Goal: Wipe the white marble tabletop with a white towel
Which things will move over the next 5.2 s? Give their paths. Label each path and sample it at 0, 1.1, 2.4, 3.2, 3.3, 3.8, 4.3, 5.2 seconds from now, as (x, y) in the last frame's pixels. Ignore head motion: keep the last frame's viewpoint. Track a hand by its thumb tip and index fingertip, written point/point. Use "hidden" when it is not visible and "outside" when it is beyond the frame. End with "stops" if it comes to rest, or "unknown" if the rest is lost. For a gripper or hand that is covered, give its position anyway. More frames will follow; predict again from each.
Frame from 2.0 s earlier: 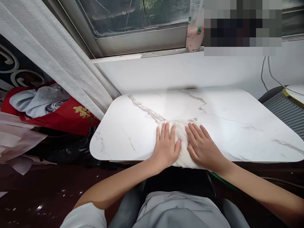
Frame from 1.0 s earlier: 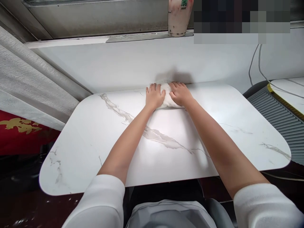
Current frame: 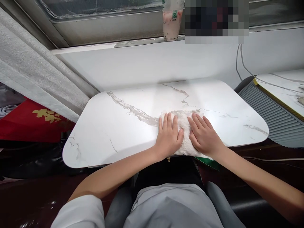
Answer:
white towel: (186, 134) (183, 92) (205, 96) (212, 98) (217, 104) (240, 130) (233, 107) (222, 95)
left hand: (182, 130)/(176, 117) (178, 87)/(176, 83) (201, 92)/(195, 86) (209, 94)/(203, 87) (213, 100)/(208, 91) (237, 129)/(225, 113) (231, 105)/(222, 94) (220, 91)/(213, 84)
right hand: (190, 132)/(187, 118) (186, 88)/(184, 83) (208, 93)/(204, 87) (218, 95)/(215, 89) (224, 101)/(220, 94) (246, 127)/(238, 114) (238, 103)/(233, 95) (227, 92)/(224, 85)

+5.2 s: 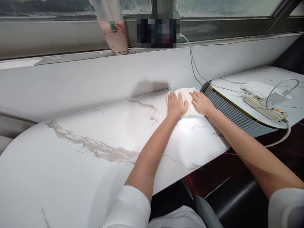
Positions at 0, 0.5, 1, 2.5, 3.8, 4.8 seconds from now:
white towel: (188, 103) (194, 147) (175, 124) (149, 173) (113, 120) (81, 147)
left hand: (185, 101)/(179, 93) (192, 149)/(181, 131) (171, 124)/(165, 113) (143, 174)/(137, 153) (107, 119)/(105, 111) (70, 149)/(66, 138)
right hand: (192, 100)/(188, 93) (199, 144)/(192, 127) (178, 121)/(176, 110) (153, 170)/(149, 147) (114, 117)/(115, 106) (78, 145)/(78, 130)

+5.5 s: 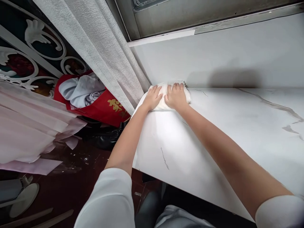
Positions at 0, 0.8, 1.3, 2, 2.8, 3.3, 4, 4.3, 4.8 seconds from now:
white towel: (164, 98) (151, 154) (150, 119) (157, 97) (182, 158) (188, 125) (195, 98) (206, 112) (246, 189)
left hand: (161, 94)/(161, 88) (145, 151)/(146, 134) (146, 115)/(148, 106) (153, 95)/(155, 89) (179, 154)/(173, 135) (185, 122)/(182, 110) (193, 93)/(190, 86) (204, 109)/(199, 99) (241, 181)/(228, 152)
right hand: (166, 95)/(170, 87) (149, 155)/(155, 135) (150, 118)/(156, 106) (158, 95)/(162, 90) (186, 156)/(185, 136) (194, 123)/(193, 110) (203, 94)/(201, 87) (214, 111)/(212, 99) (256, 188)/(250, 160)

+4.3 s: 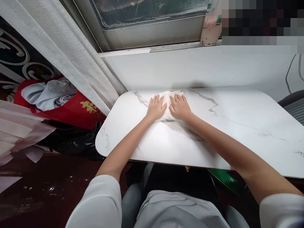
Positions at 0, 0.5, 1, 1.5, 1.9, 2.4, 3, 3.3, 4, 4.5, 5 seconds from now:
white towel: (168, 106) (188, 149) (188, 111) (191, 98) (196, 108) (213, 149) (208, 100) (206, 98) (221, 125) (240, 148) (235, 106)
left hand: (165, 104)/(163, 97) (185, 145)/(178, 129) (186, 108)/(182, 101) (188, 92)/(184, 87) (194, 105)/(189, 97) (211, 147)/(203, 129) (205, 97)/(201, 91) (204, 92)/(201, 87) (219, 122)/(211, 110) (240, 145)/(230, 126) (235, 102)/(228, 95)
right hand: (171, 104)/(171, 97) (191, 146)/(189, 130) (191, 108)/(191, 100) (194, 93)/(191, 87) (199, 106)/(198, 97) (217, 148)/(213, 131) (211, 98)/(209, 91) (210, 93)/(209, 87) (226, 121)/(221, 111) (245, 144)/(241, 129) (240, 102)/(236, 96)

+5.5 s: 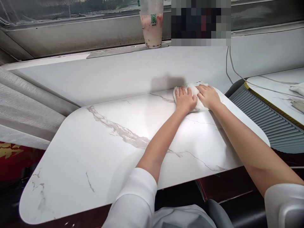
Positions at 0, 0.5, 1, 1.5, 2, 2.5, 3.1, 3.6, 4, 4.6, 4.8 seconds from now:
white towel: (196, 98) (206, 122) (231, 151) (216, 108) (210, 95) (220, 106) (218, 145) (194, 109) (182, 99) (181, 109) (181, 124)
left hand: (194, 95)/(188, 88) (206, 121)/(198, 109) (232, 151)/(219, 131) (216, 106)/(209, 98) (209, 91)/(203, 86) (219, 104)/(212, 95) (218, 144)/(209, 126) (191, 104)/(186, 98) (179, 92)/(175, 89) (178, 106)/(174, 99) (179, 119)/(175, 109)
right hand: (199, 93)/(195, 88) (210, 119)/(206, 108) (237, 148)/(230, 132) (220, 104)/(217, 96) (214, 91)/(209, 85) (224, 104)/(221, 95) (222, 142)/(219, 126) (195, 103)/(193, 98) (183, 92)/(181, 88) (182, 105)/(182, 97) (182, 119)/(182, 107)

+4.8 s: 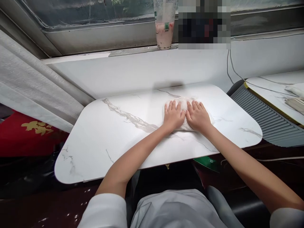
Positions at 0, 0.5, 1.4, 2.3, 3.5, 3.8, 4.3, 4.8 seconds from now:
white towel: (185, 116) (178, 140) (153, 99) (157, 136) (121, 105) (119, 104) (115, 126) (101, 160)
left hand: (183, 111)/(180, 103) (175, 138)/(172, 125) (148, 94)/(148, 90) (150, 132)/(149, 122) (114, 102)/(116, 97) (112, 101)/(114, 96) (109, 124)/(110, 116) (92, 162)/(94, 146)
right hand: (186, 111)/(186, 102) (179, 136)/(180, 123) (153, 93)/(155, 91) (154, 133)/(158, 119) (119, 101)/(122, 95) (116, 100)/(121, 94) (112, 125)/(116, 113) (95, 164)/(100, 143)

